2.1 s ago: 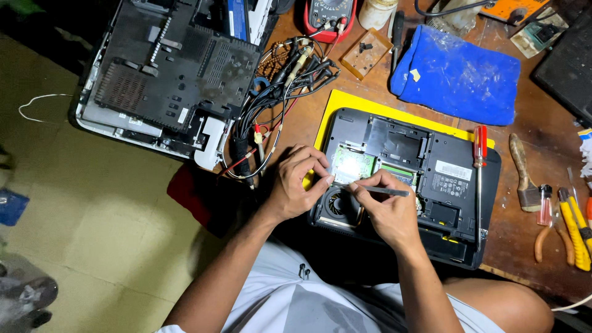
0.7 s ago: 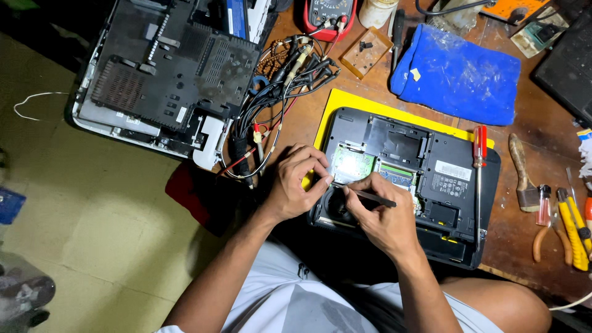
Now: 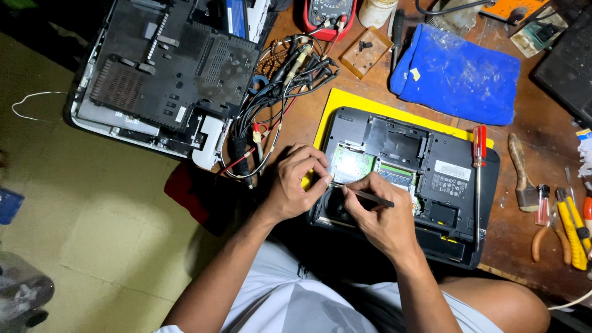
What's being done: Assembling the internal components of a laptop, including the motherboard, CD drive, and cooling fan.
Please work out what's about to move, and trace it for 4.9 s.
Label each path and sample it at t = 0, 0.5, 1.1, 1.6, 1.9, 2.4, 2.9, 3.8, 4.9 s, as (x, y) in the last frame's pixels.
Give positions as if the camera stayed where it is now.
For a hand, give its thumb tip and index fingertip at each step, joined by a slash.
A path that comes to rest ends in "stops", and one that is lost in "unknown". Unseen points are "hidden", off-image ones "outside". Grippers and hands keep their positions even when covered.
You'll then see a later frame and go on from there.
metal tweezers: (365, 195) (368, 194) (363, 198) (366, 198) (363, 204) (363, 197) (355, 181) (343, 192) (328, 202)
left hand: (331, 176)/(323, 180) (331, 176)/(323, 181) (331, 176)/(323, 180) (331, 176)/(323, 180) (331, 176)/(323, 181) (332, 176)/(324, 181) (325, 176)/(327, 174) (323, 176)/(328, 173) (330, 180)/(334, 172)
right hand: (344, 190)/(350, 194) (346, 191)/(350, 194) (344, 192)/(347, 194) (343, 194)/(351, 196) (347, 199)/(352, 204) (347, 196)/(352, 195) (350, 184)/(350, 172) (337, 197)/(331, 210) (332, 212)/(336, 194)

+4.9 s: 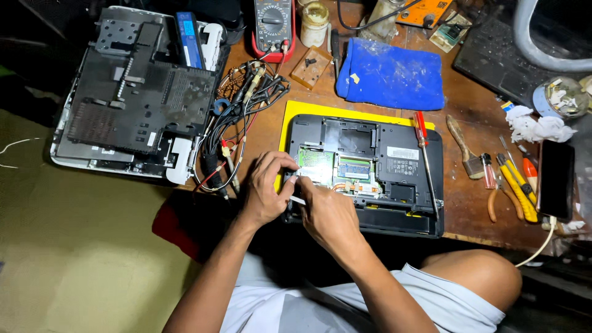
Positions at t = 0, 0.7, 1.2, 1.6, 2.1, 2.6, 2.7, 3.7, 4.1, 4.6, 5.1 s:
black laptop base with green motherboard: (364, 175) (364, 175) (364, 175) (364, 175) (364, 175) (364, 175) (364, 175) (364, 173) (366, 173) (398, 147) (368, 189)
metal tweezers: (297, 199) (418, 181) (460, 154) (447, 159) hidden hidden hidden hidden hidden hidden hidden
long red-handled screwdriver: (426, 160) (426, 160) (426, 160) (426, 160) (426, 160) (462, 164) (464, 168) (463, 173) stops
left hand: (294, 177)/(296, 170) (290, 175)/(293, 168) (296, 172)/(302, 159) (305, 177)/(306, 155) (301, 174)/(297, 146) (304, 173)/(297, 148) (303, 174)/(297, 148) (301, 157)/(287, 150) (297, 159)/(288, 150) (282, 131)/(277, 111) (294, 182)/(297, 133)
right hand: (303, 208)/(303, 191) (404, 177)/(409, 183) (458, 164)/(466, 149) (445, 162)/(451, 147) (457, 169)/(458, 166) (459, 180)/(458, 185) (464, 180)/(462, 186) (428, 172)/(439, 176) (439, 177)/(450, 179) (533, 200)/(516, 160) (435, 213)/(442, 158)

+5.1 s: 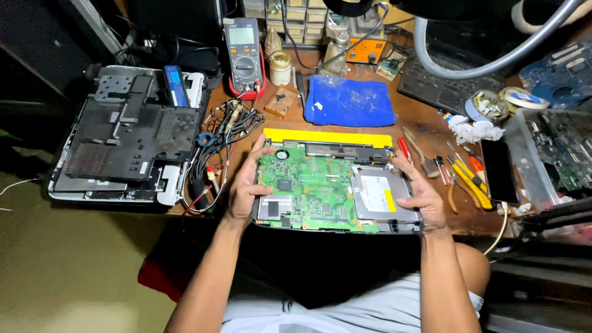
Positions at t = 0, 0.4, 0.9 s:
left hand: (273, 189)/(271, 147) (282, 190)/(286, 159) (317, 190)/(311, 163)
right hand: (397, 202)/(395, 157) (382, 184)/(383, 160) (342, 180)/(346, 161)

